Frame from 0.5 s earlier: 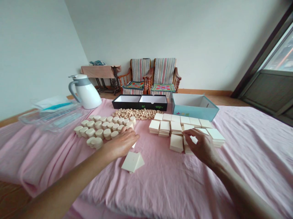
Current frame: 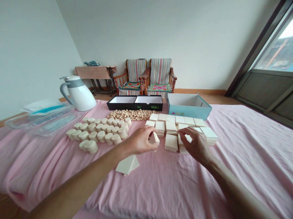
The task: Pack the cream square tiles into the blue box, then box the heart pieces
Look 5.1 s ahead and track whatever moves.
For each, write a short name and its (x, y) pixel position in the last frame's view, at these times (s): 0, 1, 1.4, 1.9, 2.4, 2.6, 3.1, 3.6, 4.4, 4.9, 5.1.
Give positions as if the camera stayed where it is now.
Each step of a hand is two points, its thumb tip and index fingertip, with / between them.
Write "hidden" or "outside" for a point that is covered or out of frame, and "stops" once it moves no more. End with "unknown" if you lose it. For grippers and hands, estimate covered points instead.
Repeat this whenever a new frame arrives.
cream square tile: (154, 138) (154, 141) (172, 138) (172, 138) (172, 138) hidden hidden hidden hidden hidden hidden
cream square tile: (155, 143) (159, 150) (159, 150) (154, 155) (160, 140) (171, 138) stops
cream square tile: (125, 164) (125, 164) (125, 164) (125, 164) (125, 164) (125, 164) (128, 164) (145, 152) (171, 143) (186, 136) (184, 137)
left hand: (156, 144)/(158, 135) (154, 150)/(158, 137) (168, 140)/(170, 131) (158, 157)/(156, 142) (163, 150)/(164, 137) (171, 142)/(172, 128) (126, 177)/(137, 155) (145, 160)/(144, 152) (173, 154)/(171, 132) (146, 133)/(147, 133) (151, 138)/(153, 136)
right hand: (181, 134)/(178, 134) (181, 134)/(178, 135) (183, 133)/(179, 134) (181, 135)/(178, 135) (182, 134)/(179, 135) (182, 133)/(179, 135) (182, 135)/(178, 135) (181, 135)/(178, 135) (175, 137)/(173, 133) (190, 129)/(189, 130) (192, 128)/(190, 129)

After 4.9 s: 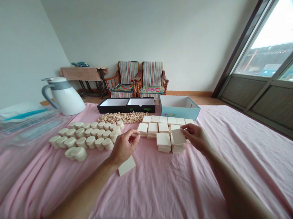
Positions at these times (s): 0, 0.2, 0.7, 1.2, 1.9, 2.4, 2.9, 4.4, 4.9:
cream square tile: (127, 165) (127, 165) (129, 164) (131, 164) (153, 125) (153, 126) (153, 126) hidden hidden
left hand: (140, 136)/(140, 136) (145, 141)/(147, 139) (168, 153)/(168, 133) (128, 171)/(133, 159) (156, 122)/(151, 121) (138, 118)/(141, 120) unknown
right hand: (181, 130)/(180, 131) (183, 129)/(182, 130) (178, 131)/(183, 138) (180, 131)/(183, 136) (182, 129)/(183, 134) (181, 130)/(182, 135) (182, 130)/(182, 134) (180, 147)/(178, 150) (182, 148)/(184, 153)

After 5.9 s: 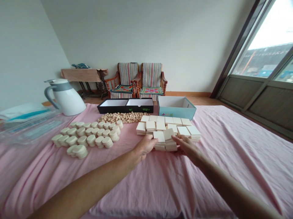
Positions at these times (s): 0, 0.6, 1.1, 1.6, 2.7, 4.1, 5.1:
stack of cream square tiles: (159, 141) (159, 140) (165, 138) (183, 148) (186, 149) stops
stack of cream square tiles: (170, 140) (171, 140) (177, 137) (196, 147) (201, 148) stops
left hand: (162, 140)/(164, 139) (161, 140)/(163, 138) (168, 139)/(170, 136) (187, 151)/(187, 145) (139, 146)/(146, 145) (131, 153)/(132, 157) (135, 155)/(136, 161)
right hand: (171, 136)/(171, 140) (172, 136)/(173, 138) (180, 135)/(182, 136) (199, 143)/(198, 147) (157, 156)/(155, 160) unknown

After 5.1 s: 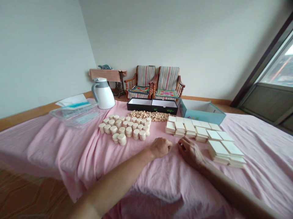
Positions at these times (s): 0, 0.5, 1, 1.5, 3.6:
light blue cardboard box with hinged lid: (201, 113) (201, 113) (201, 113) (201, 113) (202, 107)
right hand: (180, 144)/(179, 148) (181, 145)/(180, 148) (185, 147)/(184, 150) (185, 146)/(185, 151) (199, 112)/(198, 113)

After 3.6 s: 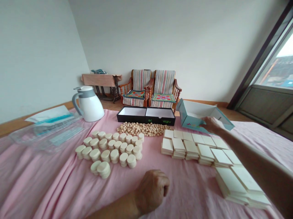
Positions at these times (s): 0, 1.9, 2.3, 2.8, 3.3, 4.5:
light blue cardboard box with hinged lid: (204, 117) outside (177, 211) (165, 189) (161, 185) (161, 186)
left hand: (165, 189)/(164, 196) (129, 162)/(133, 141) (132, 153)/(134, 136) (132, 143)/(133, 132) stops
right hand: (201, 124)/(200, 124) outside outside (236, 216)/(225, 193) (238, 199)/(219, 166) (233, 198)/(217, 175)

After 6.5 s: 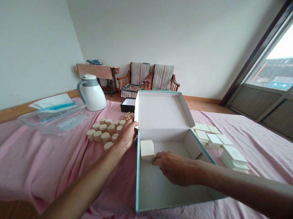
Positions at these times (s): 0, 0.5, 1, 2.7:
light blue cardboard box with hinged lid: (170, 155) (170, 155) (169, 160) (165, 161)

